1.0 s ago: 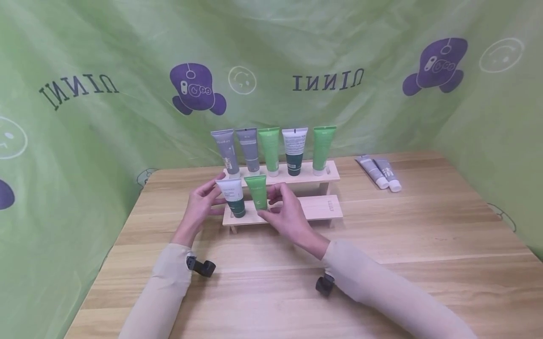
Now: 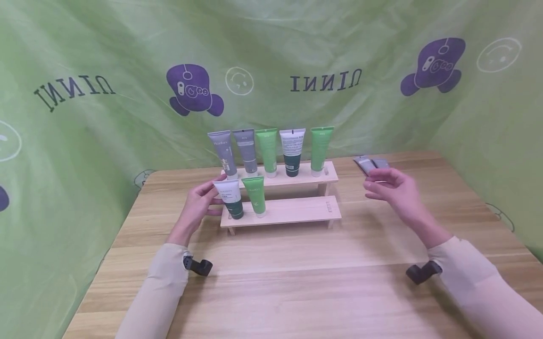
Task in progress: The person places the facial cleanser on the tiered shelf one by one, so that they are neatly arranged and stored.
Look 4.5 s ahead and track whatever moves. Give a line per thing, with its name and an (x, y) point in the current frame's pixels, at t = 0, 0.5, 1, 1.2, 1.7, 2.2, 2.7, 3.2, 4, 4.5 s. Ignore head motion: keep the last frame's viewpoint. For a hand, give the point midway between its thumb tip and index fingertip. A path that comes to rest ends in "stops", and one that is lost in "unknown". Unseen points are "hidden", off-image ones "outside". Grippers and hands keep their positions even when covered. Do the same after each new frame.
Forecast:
grey cleanser tube with pale printed emblem: (382, 164) (382, 164) (382, 164) (382, 164) (382, 164) (384, 174) (385, 174) (388, 169) (381, 169) (351, 183)
right hand: (368, 181) (395, 170) (402, 166) (401, 167) (394, 169) (386, 175) (386, 175) (392, 166) (383, 166) (354, 182)

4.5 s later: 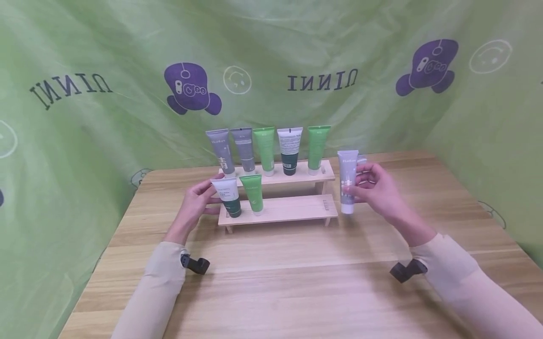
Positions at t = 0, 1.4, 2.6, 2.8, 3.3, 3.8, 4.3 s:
grey cleanser tube with pale printed emblem: (348, 181) (284, 191) stops
right hand: (351, 181) (286, 192) (290, 197) (302, 199) (348, 194) (386, 176) (393, 168)

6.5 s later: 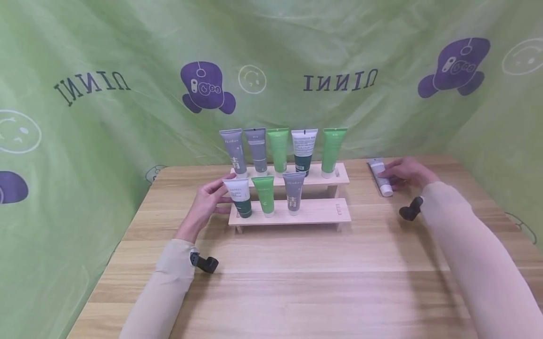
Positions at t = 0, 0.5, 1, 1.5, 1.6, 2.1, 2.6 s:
grey cleanser tube with white cap: (381, 177) (380, 179) (381, 188) (368, 196) (363, 198) (337, 201) (325, 194)
right hand: (385, 173) (383, 175) (383, 182) (372, 193) (367, 195) (342, 199) (331, 193)

